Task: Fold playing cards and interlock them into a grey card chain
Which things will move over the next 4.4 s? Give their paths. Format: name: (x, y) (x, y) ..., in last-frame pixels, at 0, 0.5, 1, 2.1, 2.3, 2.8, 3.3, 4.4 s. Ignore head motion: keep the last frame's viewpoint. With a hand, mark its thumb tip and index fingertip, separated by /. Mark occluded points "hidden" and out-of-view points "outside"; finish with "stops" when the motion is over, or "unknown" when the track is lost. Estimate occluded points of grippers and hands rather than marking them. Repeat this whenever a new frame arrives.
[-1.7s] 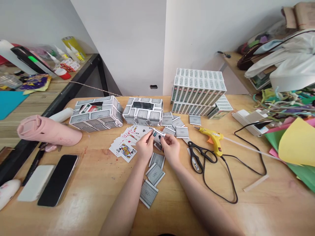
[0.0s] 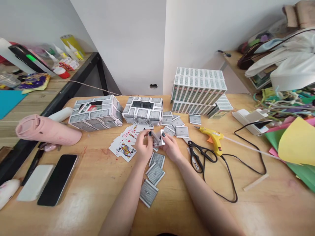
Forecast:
left hand: (149, 135)/(150, 131) (159, 144)/(157, 143) (162, 144)/(159, 134) (159, 145)/(161, 130) unknown
right hand: (163, 135)/(160, 138) (167, 134)/(165, 131) (168, 132)/(166, 130) stops

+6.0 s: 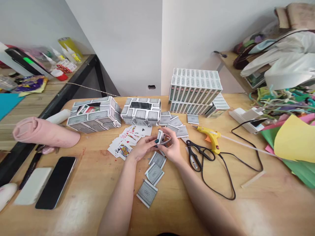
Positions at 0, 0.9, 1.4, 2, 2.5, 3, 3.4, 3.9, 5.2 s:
folded grey playing-card link: (160, 138) (162, 134) (162, 136) (157, 134) (157, 134) (154, 132) (155, 130) (152, 132) (155, 138)
left hand: (158, 142)/(162, 136) (160, 144)/(159, 130) (162, 146)/(159, 131) (155, 141)/(154, 128) (154, 141)/(155, 129) (151, 139)/(151, 127) (152, 137)/(151, 128) (147, 132)/(145, 131) (152, 134)/(152, 134)

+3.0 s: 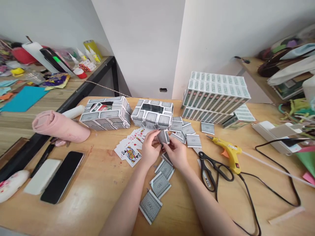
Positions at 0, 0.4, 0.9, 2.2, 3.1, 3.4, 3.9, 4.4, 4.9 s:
folded grey playing-card link: (163, 138) (165, 135) (161, 138) (165, 144) (165, 143) (162, 142) (161, 144) (161, 145) (166, 139)
left hand: (160, 144)/(161, 132) (162, 143)/(161, 133) (157, 137)/(155, 135) (161, 139)/(162, 140) (162, 140)/(163, 141) (160, 138)/(160, 139) (156, 137)/(157, 146) (159, 137)/(159, 147) (164, 141)/(160, 151)
right hand: (165, 143)/(163, 139) (169, 141)/(165, 140) (166, 142)/(161, 139) (168, 138)/(166, 138) (170, 137)/(169, 139) (167, 137)/(168, 139) (164, 138)/(165, 143) (164, 142)/(163, 146) (171, 137)/(172, 141)

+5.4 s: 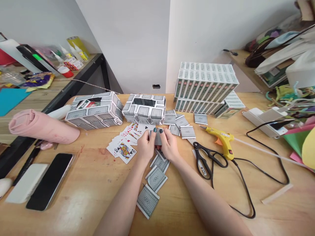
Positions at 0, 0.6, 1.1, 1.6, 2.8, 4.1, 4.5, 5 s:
folded grey playing-card link: (157, 137) (158, 138) (157, 138) (163, 133) hidden hidden hidden hidden
diamond face playing card: hidden hidden hidden hidden (155, 132) (161, 132) (164, 130) (160, 135)
club playing card: (145, 128) (145, 128) (145, 128) (147, 128) hidden hidden hidden (151, 133)
left hand: (154, 132)/(152, 141) (155, 131)/(151, 143) (152, 130)/(150, 142) (145, 130)/(146, 130) (149, 135)/(154, 133) (157, 135)/(156, 128) (161, 142)/(167, 134) (148, 130)/(147, 123)
right hand: (161, 132)/(161, 138) (161, 134)/(162, 141) (160, 134)/(160, 140) (168, 130)/(166, 129) (163, 130)/(163, 130) (168, 128)/(166, 125) (170, 128)/(165, 127) (162, 131)/(162, 126)

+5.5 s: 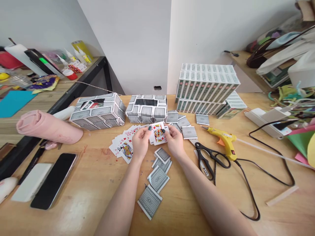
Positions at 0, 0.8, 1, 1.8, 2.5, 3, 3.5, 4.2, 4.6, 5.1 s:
club playing card: (152, 135) (150, 134) (150, 135) (148, 135) (148, 135) (148, 134) (147, 135) (147, 135) (149, 135) (165, 133)
right hand: (163, 131)/(162, 126) (163, 129)/(160, 131) (163, 129)/(161, 133) (160, 132)/(159, 131) (160, 132)/(160, 133) (160, 132)/(158, 134) stops

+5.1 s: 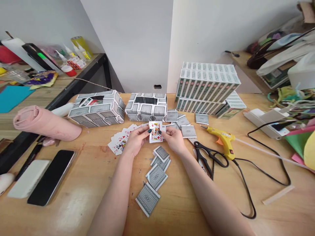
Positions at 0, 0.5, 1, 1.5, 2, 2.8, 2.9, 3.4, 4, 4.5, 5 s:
club playing card: (164, 131) (163, 131) (162, 132) (164, 130) (167, 128) (168, 127) (169, 127) (167, 128) (164, 130) (166, 128) (164, 127)
left hand: (152, 131)/(152, 127) (153, 132)/(150, 128) (151, 128)/(149, 132) (149, 126)/(150, 131) (154, 130)/(154, 130) (154, 131)/(154, 129) (156, 132)/(154, 129) (155, 131)/(150, 135) (151, 128)/(149, 132) (154, 130)/(152, 134) (151, 131)/(149, 135)
right hand: (160, 131)/(160, 134) (159, 132)/(160, 134) (158, 134)/(160, 135) (160, 131)/(162, 134) (163, 129)/(166, 132) (163, 128)/(165, 130) (164, 127)/(165, 129) (162, 129)/(163, 130) (159, 132)/(161, 134) (161, 130)/(163, 133) (163, 129)/(159, 129)

